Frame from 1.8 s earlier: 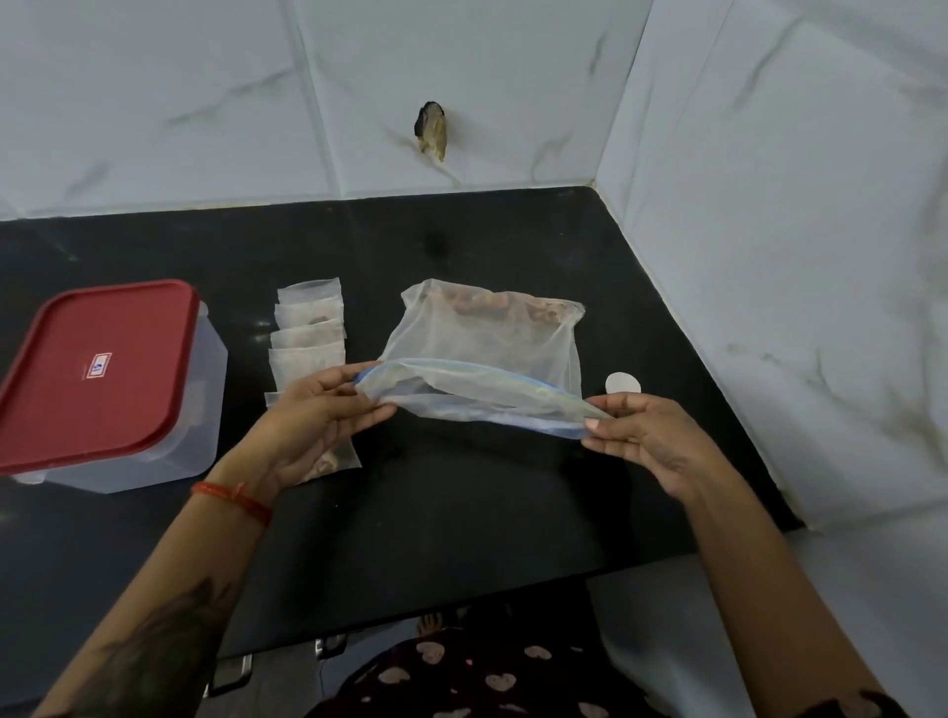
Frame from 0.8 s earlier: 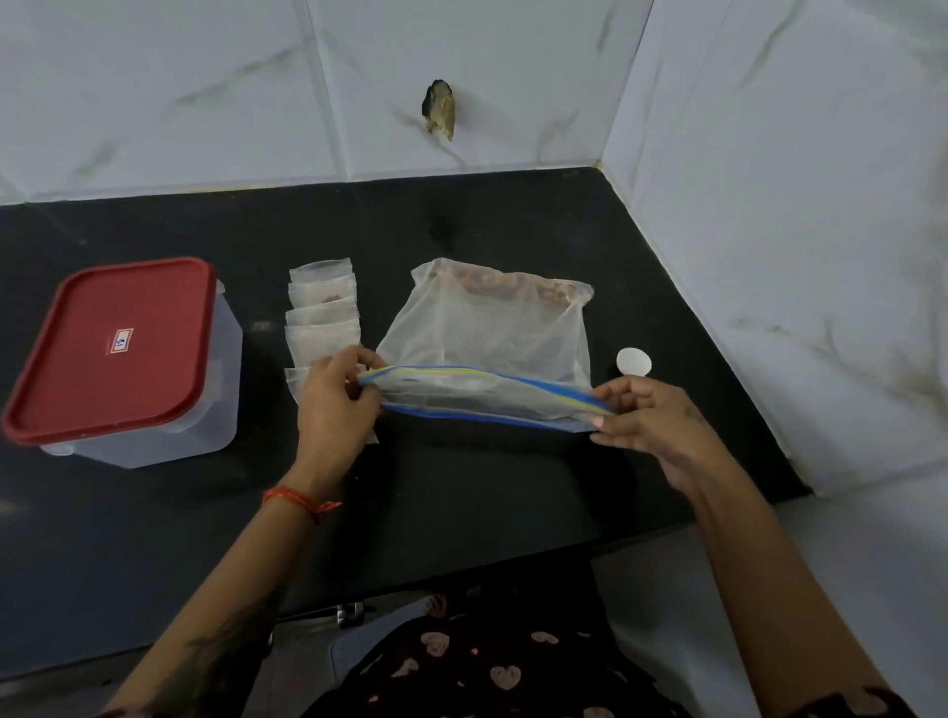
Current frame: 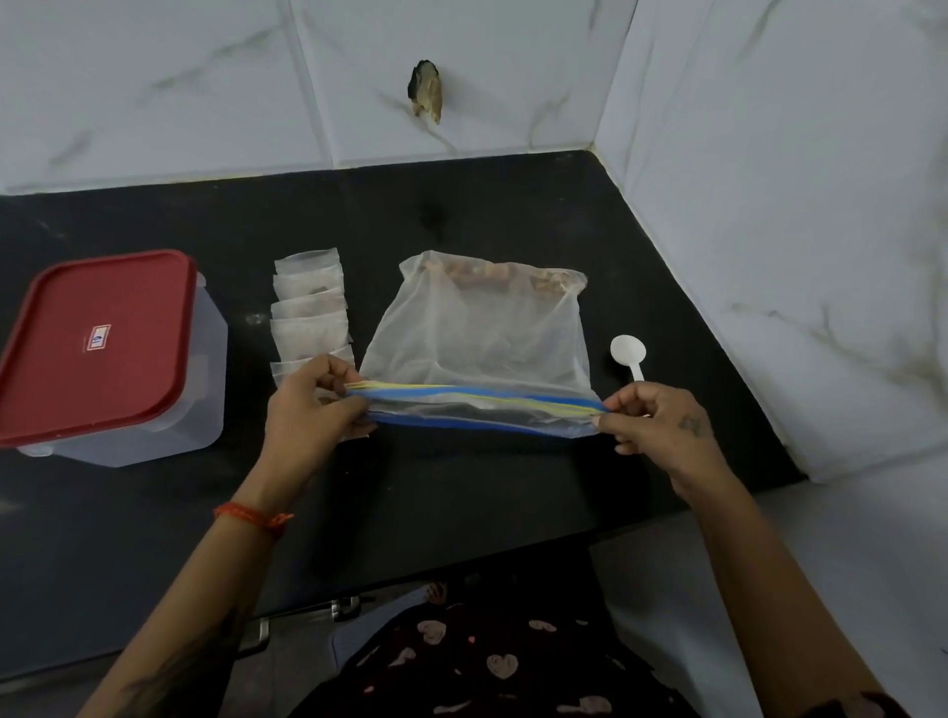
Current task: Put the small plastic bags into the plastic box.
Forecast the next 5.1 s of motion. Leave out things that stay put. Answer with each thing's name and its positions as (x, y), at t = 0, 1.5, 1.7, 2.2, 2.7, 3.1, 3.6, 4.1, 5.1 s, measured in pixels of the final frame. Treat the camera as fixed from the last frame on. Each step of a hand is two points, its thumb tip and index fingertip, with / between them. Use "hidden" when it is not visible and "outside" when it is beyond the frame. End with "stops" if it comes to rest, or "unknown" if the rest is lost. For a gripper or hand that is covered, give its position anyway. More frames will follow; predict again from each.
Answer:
large zip bag of nuts: (481, 343) (488, 361) (487, 356) (488, 350) (486, 345) (486, 335) (484, 328) (486, 324) (487, 303)
left hand: (368, 396)/(362, 385) (465, 454)/(484, 434) (454, 436)/(474, 429) (471, 419)/(474, 424) (483, 429)/(476, 419) (483, 388)/(475, 394) (479, 366)/(475, 367) (473, 362)/(468, 363) (466, 335)/(467, 332)
right hand: (593, 420)/(600, 412) (525, 447)/(519, 430) (505, 466)/(512, 432) (528, 421)/(515, 416) (524, 408)/(509, 416) (516, 404)/(509, 403) (498, 384)/(509, 382) (496, 383)/(504, 370) (508, 328)/(510, 325)

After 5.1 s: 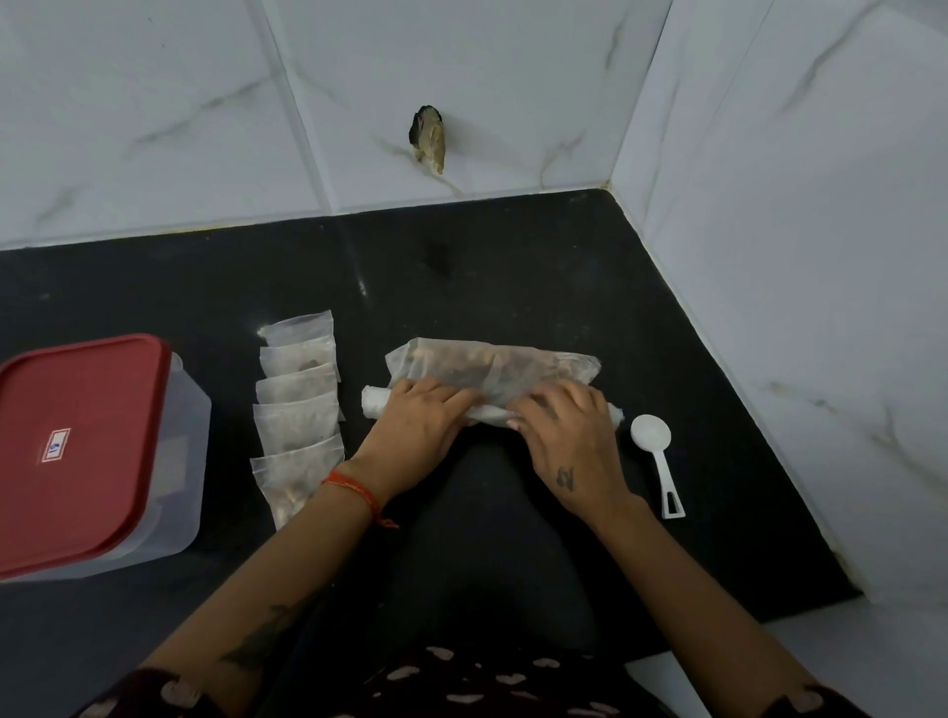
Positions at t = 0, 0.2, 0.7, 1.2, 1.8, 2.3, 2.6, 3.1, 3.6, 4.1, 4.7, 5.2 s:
large zip bag of nuts: (492, 382) (492, 381) (488, 389) (486, 384) (487, 379) (488, 373) (487, 373) (486, 373) (495, 384) (566, 434) (583, 465) (575, 470)
left hand: (468, 420)/(471, 410) (470, 410)/(470, 411) (468, 389)/(467, 383) (461, 401)/(460, 399) (453, 408)/(462, 387) (454, 358)/(460, 357) (447, 358)/(446, 362) (426, 384)/(452, 348) (419, 357)/(445, 348) (522, 353)/(513, 352) (569, 369)/(551, 370) (560, 364)/(547, 356)
right hand: (516, 412)/(518, 406) (509, 416)/(510, 400) (503, 427)/(507, 399) (511, 404)/(509, 389) (517, 383)/(521, 385) (538, 360)/(529, 354) (539, 355)/(530, 362) (537, 394)/(532, 358) (555, 382)/(553, 380) (645, 470)/(630, 491) (642, 522)/(634, 523) (630, 526)/(622, 546)

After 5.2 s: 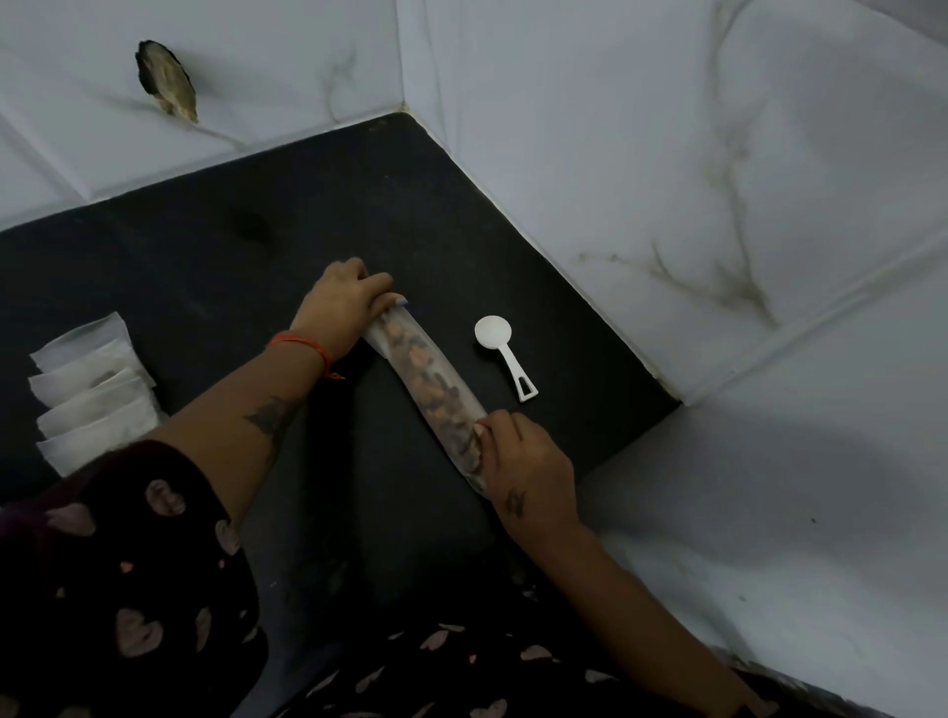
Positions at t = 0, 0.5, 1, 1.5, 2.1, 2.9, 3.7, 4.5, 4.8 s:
large zip bag of nuts: (434, 388) (429, 396) (430, 405) (413, 405) stops
left hand: (396, 295)/(385, 292) (426, 347)/(423, 303) (433, 355)/(416, 301) (345, 329)/(305, 280) outside outside outside outside outside
right hand: (487, 416)/(491, 438) (447, 437)/(452, 392) (433, 458)/(438, 407) (383, 384)/(386, 322) outside outside outside outside outside

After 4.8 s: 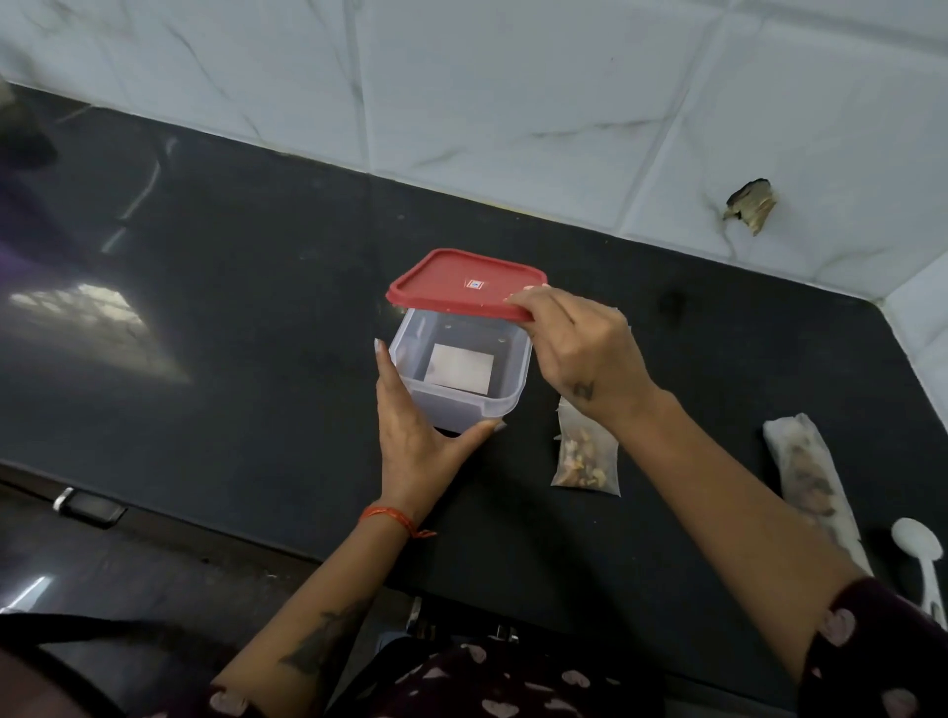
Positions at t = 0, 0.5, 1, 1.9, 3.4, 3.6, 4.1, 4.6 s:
large zip bag of nuts: (815, 499) (815, 499) (815, 499) (815, 499) (815, 499) (815, 499) (815, 499) (827, 544)
red plastic lid: (470, 284) (517, 211) (464, 337) (444, 520) (439, 500) stops
left hand: (502, 420)/(380, 339) (493, 427)/(389, 336) (345, 285)/(398, 308) (327, 510)/(324, 494) (567, 452)/(544, 399) (646, 440)/(625, 380) (826, 504)/(798, 432) (769, 476)/(850, 455)
right hand: (514, 304)/(518, 294) (583, 225)/(586, 217) (575, 372)/(548, 358) (533, 487)/(534, 460) (577, 435)/(585, 399) (645, 427)/(661, 387) (865, 518)/(896, 493) (819, 593)/(835, 579)

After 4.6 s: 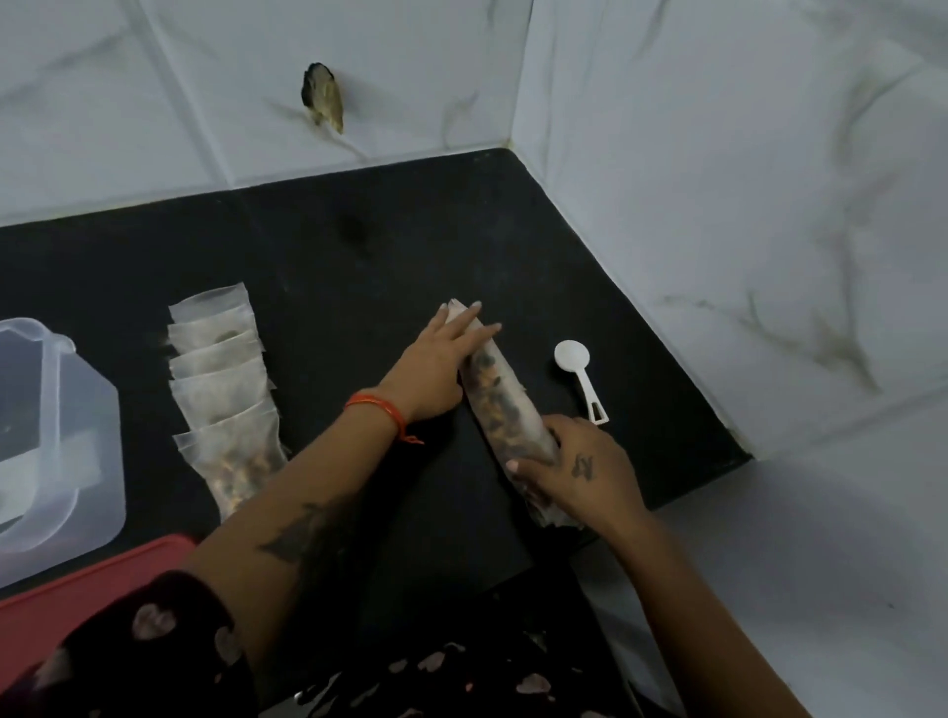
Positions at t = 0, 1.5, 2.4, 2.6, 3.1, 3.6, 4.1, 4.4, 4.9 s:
large zip bag of nuts: (505, 410) (28, 451) outside outside (9, 456) outside (23, 420) (40, 414) (17, 399)
left hand: (446, 376)/(496, 317) outside outside outside outside outside (3, 443)/(27, 387) (11, 446)/(18, 380) outside/(25, 391)
right hand: (506, 462)/(526, 433) outside outside outside outside/(6, 444) outside outside outside/(9, 490) outside

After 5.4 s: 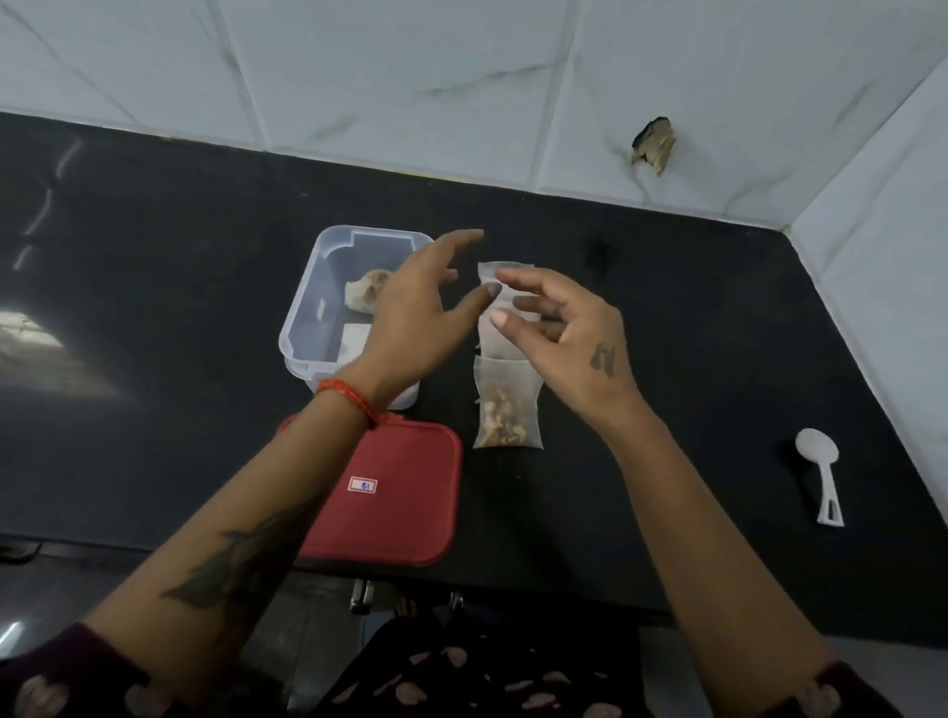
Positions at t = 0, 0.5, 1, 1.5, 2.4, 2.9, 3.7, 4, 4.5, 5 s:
pair of small plastic bags of nuts: (507, 386) (507, 386) (518, 372) (518, 378) (409, 276) (368, 292) (367, 298) (374, 267) (366, 311) (366, 311)
left hand: (495, 281)/(481, 225) (494, 397)/(453, 343) (498, 378)/(483, 345) (501, 378)/(492, 364) (387, 267)/(376, 248) (345, 292)/(338, 273) (341, 307)/(343, 311) (399, 271)/(385, 254) (510, 333)/(488, 282) (497, 339)/(485, 334)
right hand: (494, 310)/(496, 268) (529, 396)/(551, 369) (522, 391)/(532, 369) (519, 397)/(528, 378) (418, 286)/(424, 286) (384, 280)/(396, 256) (388, 288)/(388, 273) (413, 268)/(421, 217) (536, 322)/(569, 285) (519, 345)/(522, 333)

